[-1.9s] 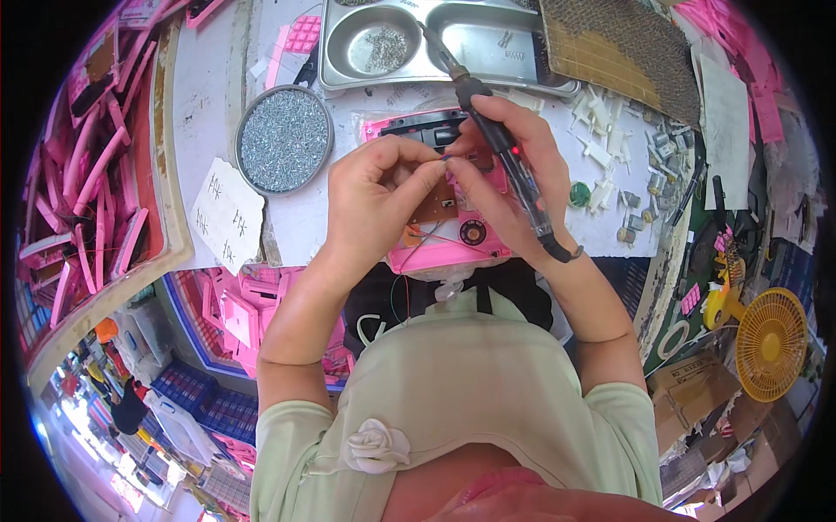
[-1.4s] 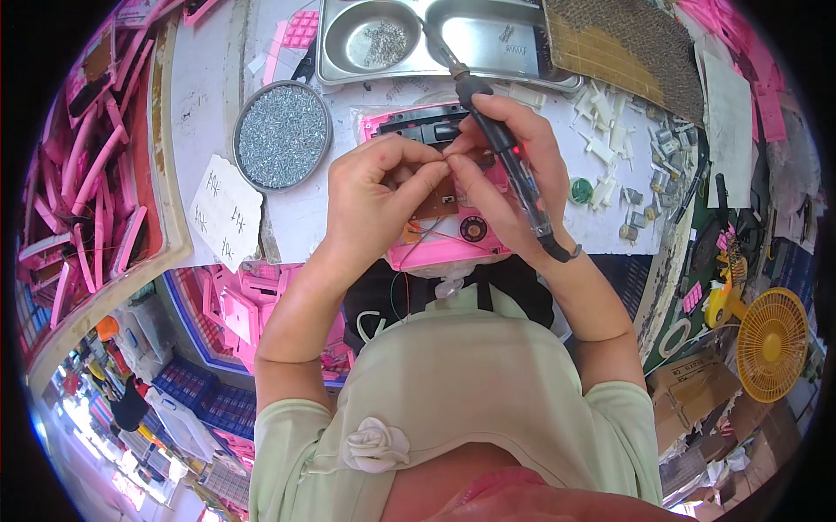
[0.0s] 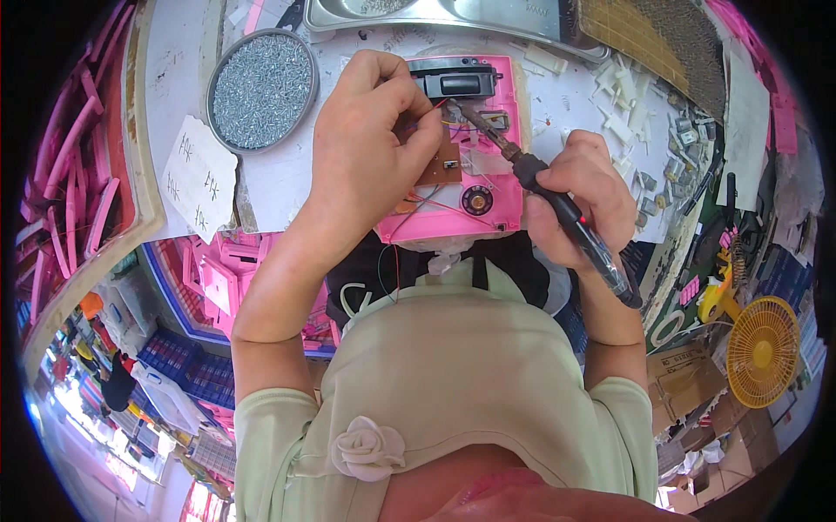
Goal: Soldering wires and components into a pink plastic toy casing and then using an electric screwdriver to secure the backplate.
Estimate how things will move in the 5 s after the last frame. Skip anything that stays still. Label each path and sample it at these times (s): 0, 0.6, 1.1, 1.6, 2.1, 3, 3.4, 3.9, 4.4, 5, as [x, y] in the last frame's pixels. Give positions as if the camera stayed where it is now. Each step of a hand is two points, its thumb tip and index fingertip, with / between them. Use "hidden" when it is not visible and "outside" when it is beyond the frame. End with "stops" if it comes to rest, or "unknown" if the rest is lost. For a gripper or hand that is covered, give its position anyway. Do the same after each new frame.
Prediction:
black soldering iron: [549, 193] [545, 193] [553, 191] [548, 185] [548, 181] [580, 202] [611, 206] [623, 209] [594, 234] [588, 231]
left hand: [429, 115]/[416, 111] [430, 116]/[419, 111] [431, 114]/[419, 110] [432, 112]/[420, 104] [431, 110]/[419, 104] [430, 111]/[417, 106] [461, 184]/[471, 158] [466, 172]/[474, 159] [459, 185]/[460, 178] [449, 186]/[462, 174]
right hand: [532, 189]/[548, 170] [525, 192]/[528, 180] [542, 195]/[544, 178] [538, 183]/[531, 163] [539, 178]/[532, 160] [566, 194]/[575, 181] [594, 200]/[610, 186] [608, 203]/[629, 190] [579, 239]/[583, 218] [570, 239]/[572, 215]

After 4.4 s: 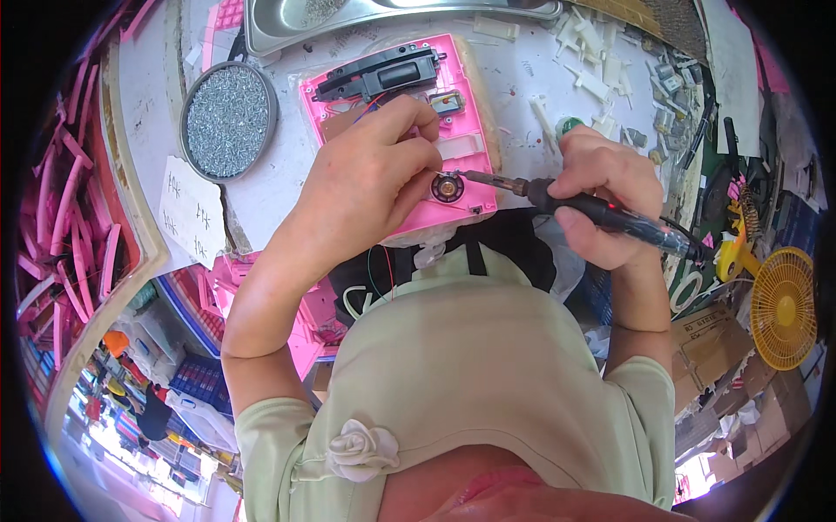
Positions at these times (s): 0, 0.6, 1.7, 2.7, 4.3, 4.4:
black soldering iron: [575, 202] [568, 201] [597, 203] [573, 205] hidden hidden
left hand: [427, 175]/[426, 168] [418, 178]/[426, 164] [431, 159]/[443, 144] [426, 178]/[440, 165] [408, 180]/[426, 162] [409, 179]/[427, 162]
right hand: [561, 210]/[559, 187] [549, 212]/[547, 186] [581, 206]/[586, 179] [551, 214]/[553, 188] [644, 191]/[645, 172] [613, 174]/[614, 158]

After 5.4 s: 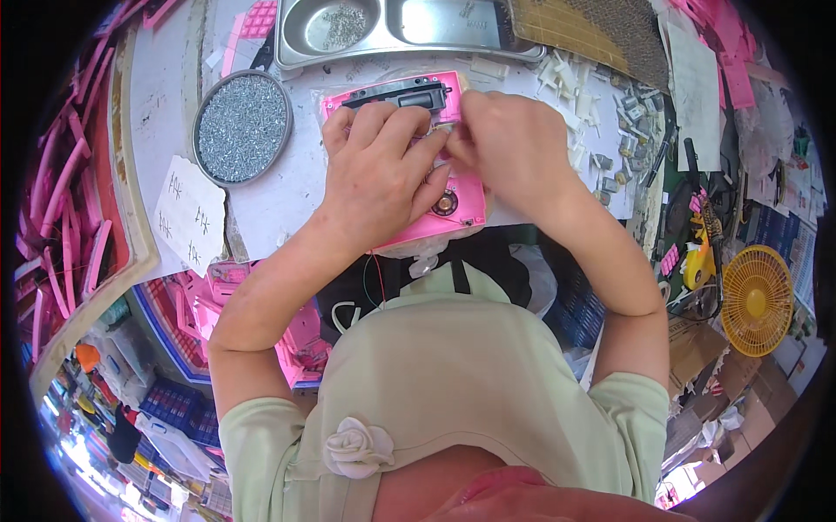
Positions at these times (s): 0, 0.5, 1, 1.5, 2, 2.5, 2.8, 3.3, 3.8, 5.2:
pink plastic backplate: hidden hidden hidden hidden hidden hidden hidden hidden [694, 15] [412, 149]
left hand: [436, 168]/[440, 136] [438, 166]/[445, 137] [433, 169]/[445, 137] [431, 168]/[440, 140] [411, 151]/[411, 131] [430, 129]/[434, 118] [409, 206]/[422, 184] [391, 213]/[412, 193] [390, 218]/[412, 194] [373, 185]/[336, 123]
right hand: [458, 131]/[471, 127] [463, 127]/[478, 130] [461, 133]/[474, 125] [465, 131]/[477, 130] [472, 128]/[474, 125] [449, 132]/[466, 129] [487, 143]/[501, 135] [675, 18]/[675, 15] [714, 21]/[716, 14] [464, 199]/[472, 134]

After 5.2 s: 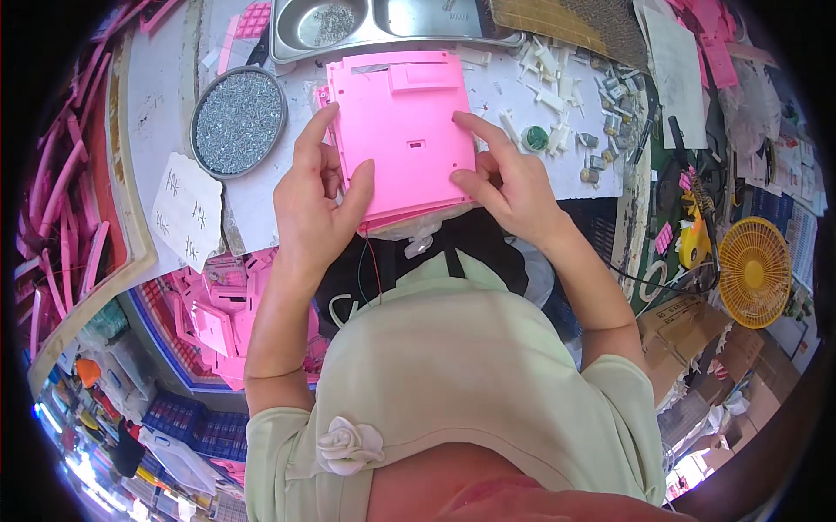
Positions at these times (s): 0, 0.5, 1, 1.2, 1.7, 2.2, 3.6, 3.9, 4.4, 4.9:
left hand: [366, 169]/[330, 111] [364, 185]/[330, 142] [372, 224]/[332, 163] [371, 231]/[334, 176] [245, 144]/[240, 142] [232, 126]/[227, 128] [231, 144]/[225, 144] [218, 139]/[212, 142] [335, 147]/[328, 142] [436, 132]/[434, 126]
right hand: [455, 179]/[460, 118] [452, 186]/[440, 121] [411, 202]/[363, 156] [382, 222]/[324, 179] [290, 108]/[276, 96] [270, 61]/[283, 54] [300, 73]/[298, 62] [256, 97]/[257, 95] [246, 98]/[251, 94] [480, 48]/[475, 39]

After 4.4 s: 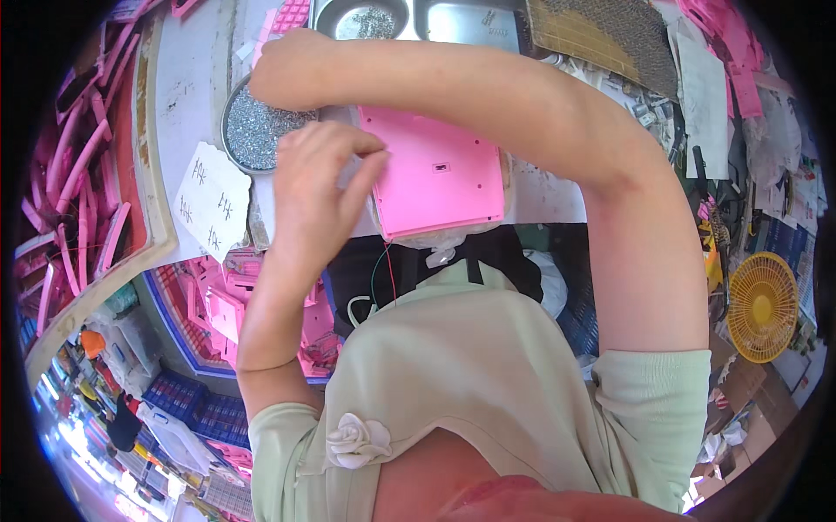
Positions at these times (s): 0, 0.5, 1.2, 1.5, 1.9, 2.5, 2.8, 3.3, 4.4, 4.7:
gray electric screwdriver: hidden hidden hidden hidden hidden hidden [643, 126] [617, 116] [632, 277] [607, 301]
left hand: [372, 155]/[366, 149] [471, 149]/[469, 143] [462, 189]/[477, 178] [453, 191]/[467, 176] [262, 141]/[256, 140] [371, 170]/[366, 165] [448, 186]/[452, 177] [354, 136]/[341, 116] [282, 108]/[280, 105] [439, 188]/[430, 184]
right hand: [283, 94]/[287, 90] [521, 72]/[516, 61] [580, 124]/[574, 111] [572, 118]/[566, 104] [538, 124]/[534, 113] unknown

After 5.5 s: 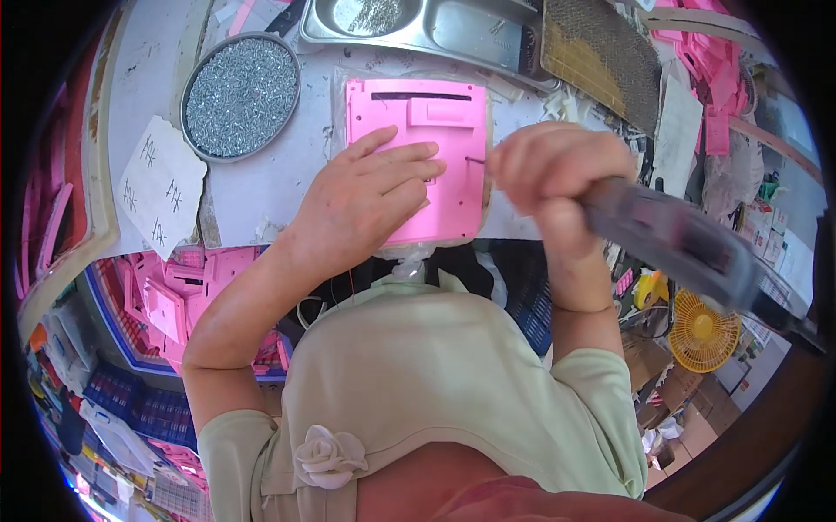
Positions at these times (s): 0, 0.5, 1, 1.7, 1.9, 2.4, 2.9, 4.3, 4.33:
gray electric screwdriver: [640, 224] [660, 97] [668, 144] [631, 254] [629, 245] [559, 203] [497, 1] [448, 271] [447, 276]
left hand: [415, 203]/[410, 197] [414, 205]/[408, 202] [419, 202]/[409, 198] [419, 200]/[419, 190] [412, 194]/[413, 183] [392, 194]/[381, 184] [383, 197]/[363, 209] [362, 186]/[354, 178] [361, 186]/[353, 179]
right hand: [533, 222]/[553, 195] [584, 89]/[577, 82] [582, 143]/[584, 110] [541, 297]/[533, 233] [639, 351]/[604, 233] [566, 313]/[504, 193] [393, 17]/[381, 4] [390, 355]/[386, 209] [391, 359]/[385, 216]

